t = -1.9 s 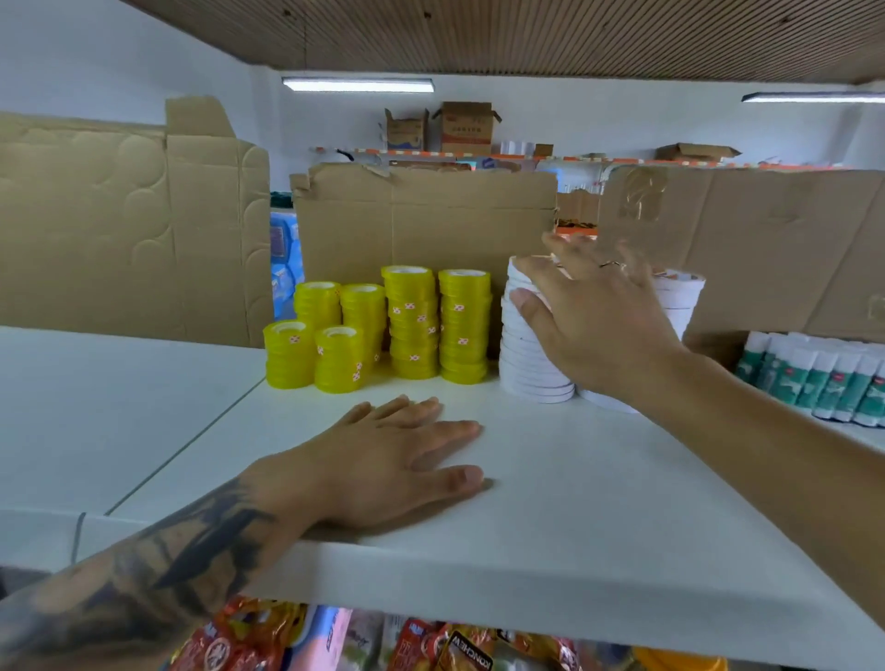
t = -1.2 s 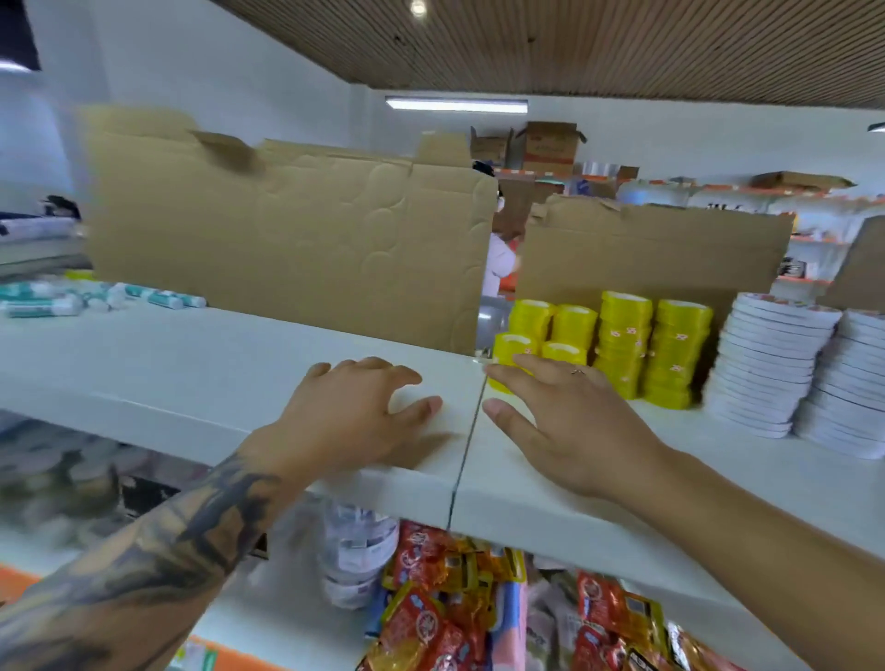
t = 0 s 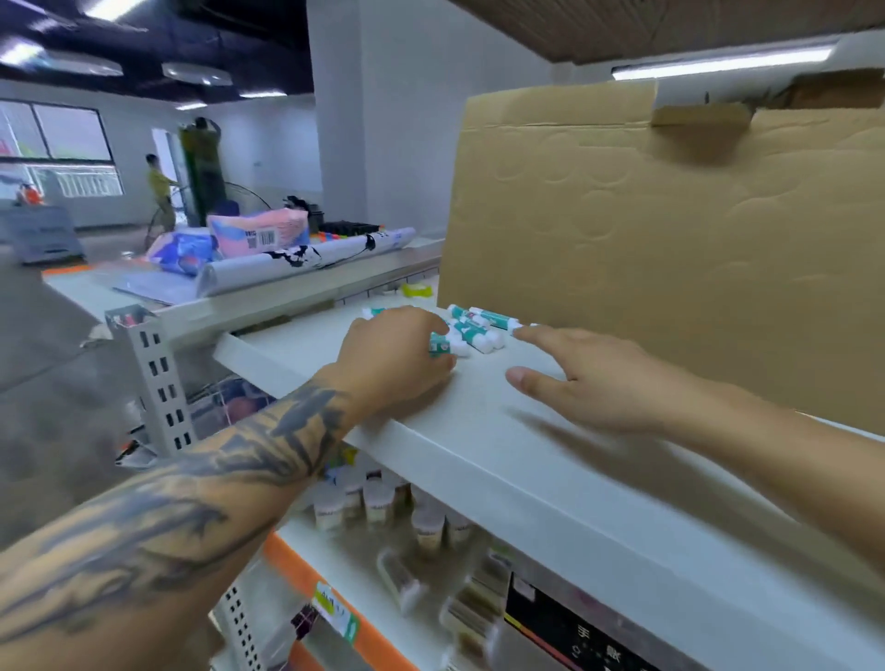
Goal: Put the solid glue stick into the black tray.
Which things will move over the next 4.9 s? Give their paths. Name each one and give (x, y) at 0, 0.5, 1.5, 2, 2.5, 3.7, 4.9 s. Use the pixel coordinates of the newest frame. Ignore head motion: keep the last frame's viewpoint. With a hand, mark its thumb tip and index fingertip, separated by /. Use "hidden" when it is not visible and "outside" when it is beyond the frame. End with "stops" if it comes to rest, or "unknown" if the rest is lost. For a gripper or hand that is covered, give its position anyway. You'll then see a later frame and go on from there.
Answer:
green and white glue stick: (442, 343) (436, 337) outside hidden hidden hidden hidden
left hand: (455, 352)/(447, 332) (435, 340)/(430, 342) outside unknown
right hand: (510, 368)/(511, 324) (468, 344)/(479, 311) outside unknown

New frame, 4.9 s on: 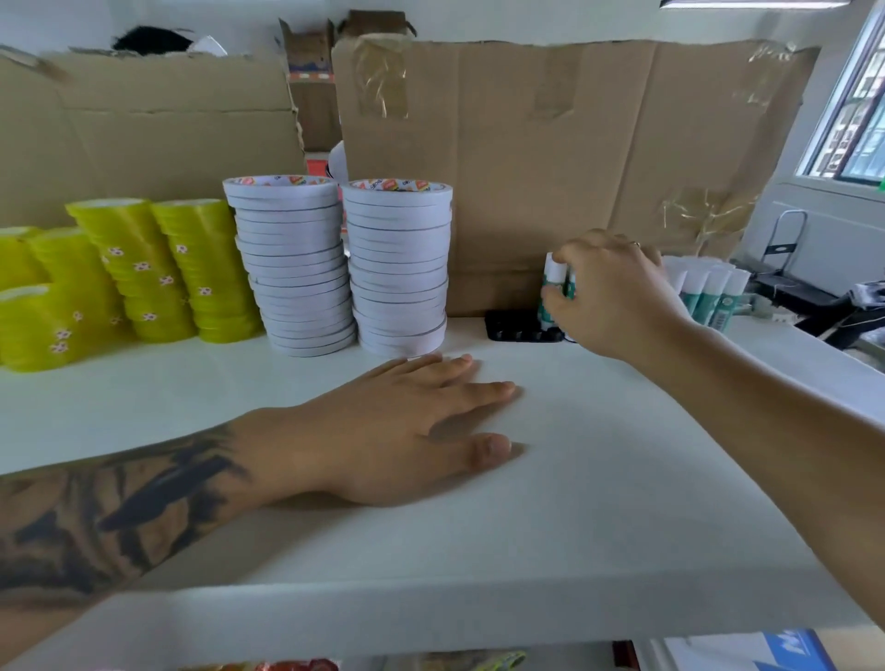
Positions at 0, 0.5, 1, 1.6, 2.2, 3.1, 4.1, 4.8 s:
left hand: (509, 447)/(524, 378) (253, 427)/(296, 353) outside outside outside outside unknown
right hand: (554, 288)/(562, 274) (392, 328)/(388, 245) outside outside outside outside unknown

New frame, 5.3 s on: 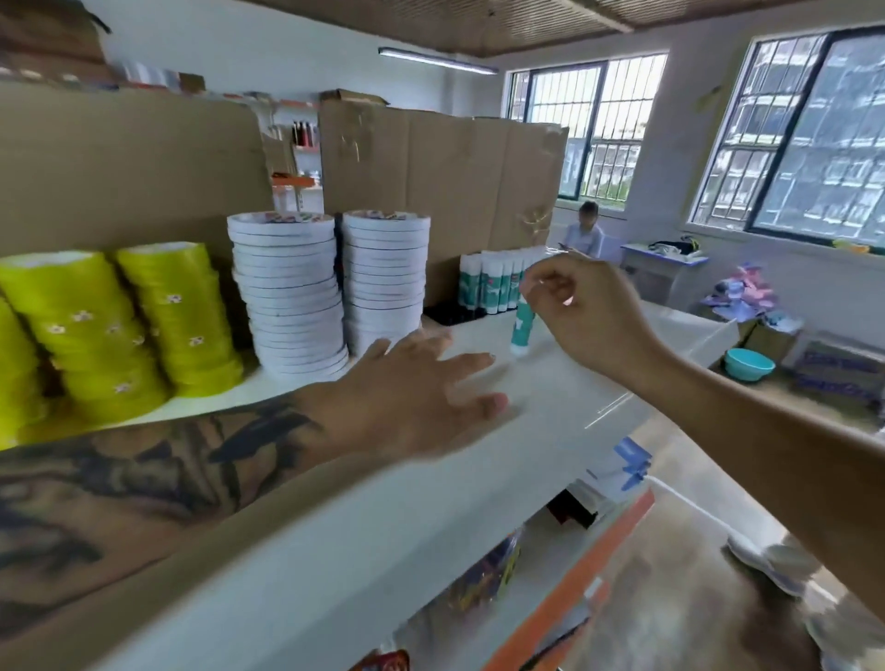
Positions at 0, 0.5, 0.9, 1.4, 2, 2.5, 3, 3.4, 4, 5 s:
green and white glue stick: (524, 318) (511, 280) (499, 280) (488, 288) hidden hidden hidden hidden hidden hidden
left hand: (504, 397)/(493, 353) (536, 385)/(509, 340) (544, 361)/(502, 331) (535, 365)/(502, 331) (485, 373)/(429, 337) outside unknown
right hand: (530, 283)/(523, 288) (512, 243)/(508, 247) (496, 255)/(496, 257) (494, 263)/(488, 267) (493, 311)/(471, 271) outside unknown

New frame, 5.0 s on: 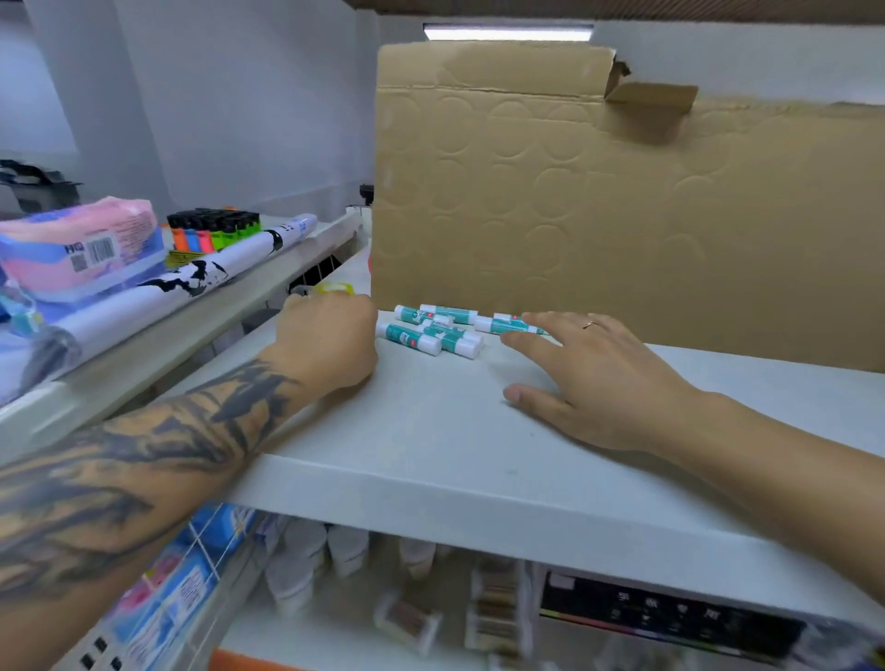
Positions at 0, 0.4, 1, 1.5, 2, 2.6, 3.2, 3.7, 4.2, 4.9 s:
green and white glue stick: hidden (380, 327) outside hidden hidden outside outside outside outside outside
left hand: (357, 332)/(356, 329) (379, 325)/(373, 319) outside unknown
right hand: (511, 386)/(505, 332) (547, 408)/(539, 342) outside unknown

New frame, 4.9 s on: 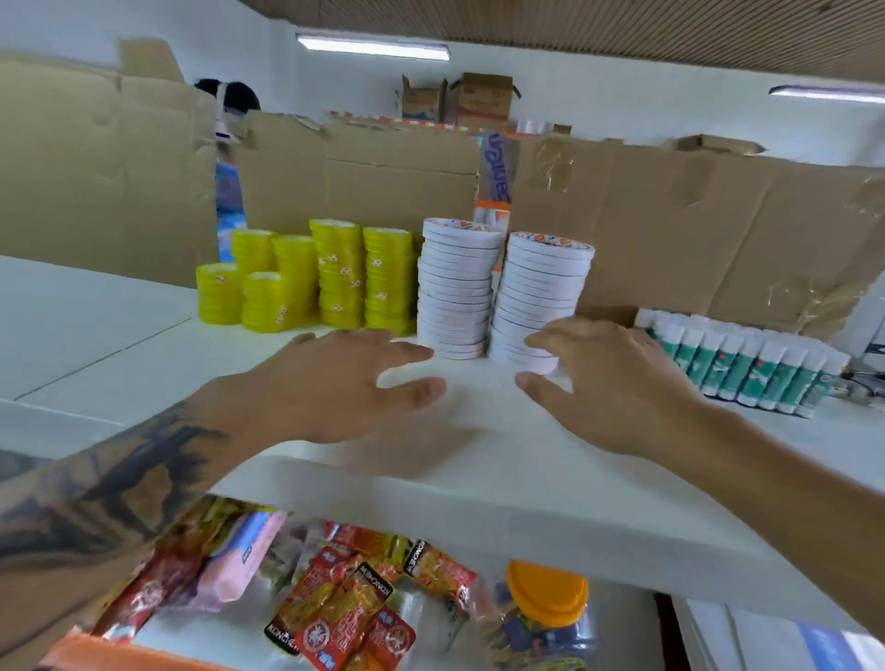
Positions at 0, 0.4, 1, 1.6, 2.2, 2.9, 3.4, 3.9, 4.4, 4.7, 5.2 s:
green and white glue stick: outside outside outside outside outside outside outside (342, 572) (647, 386) (652, 349) (641, 338)
left hand: (446, 381)/(436, 344) outside/(73, 306) outside outside outside outside outside (237, 448)/(371, 427) (551, 412)/(576, 386) (589, 438)/(607, 404) (637, 442)/(634, 400)
right hand: (521, 369)/(528, 345) (127, 346)/(171, 308) outside outside outside outside outside (363, 512)/(374, 506) (663, 355)/(671, 347) (667, 323)/(670, 325) (657, 314)/(653, 315)

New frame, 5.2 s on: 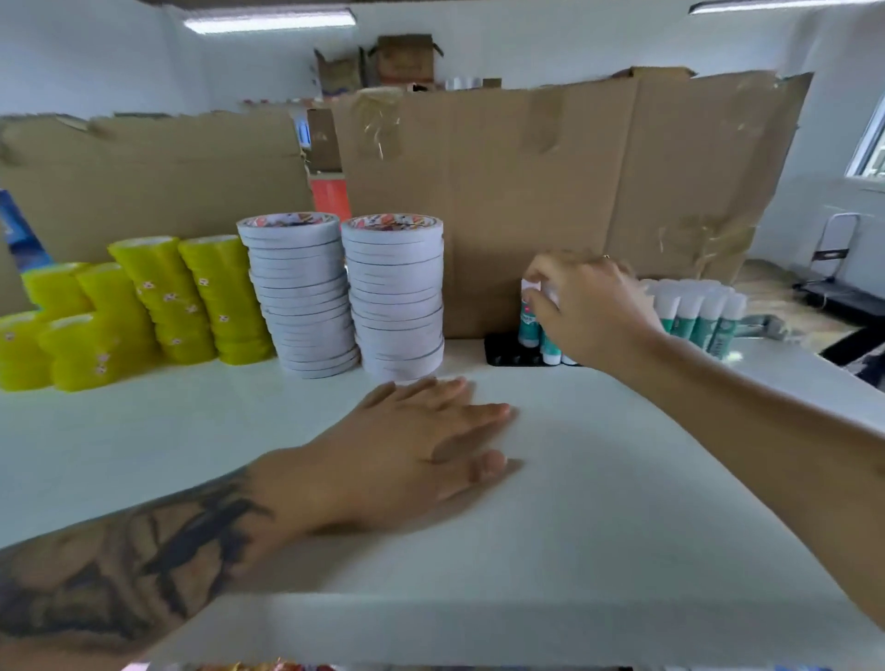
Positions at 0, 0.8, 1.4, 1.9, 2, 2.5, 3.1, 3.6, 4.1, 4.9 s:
left hand: (504, 458)/(514, 398) (488, 447)/(491, 389) outside outside outside outside outside outside outside unknown
right hand: (540, 287)/(538, 289) (527, 312)/(541, 302) (14, 421)/(103, 341) outside outside outside outside outside outside unknown

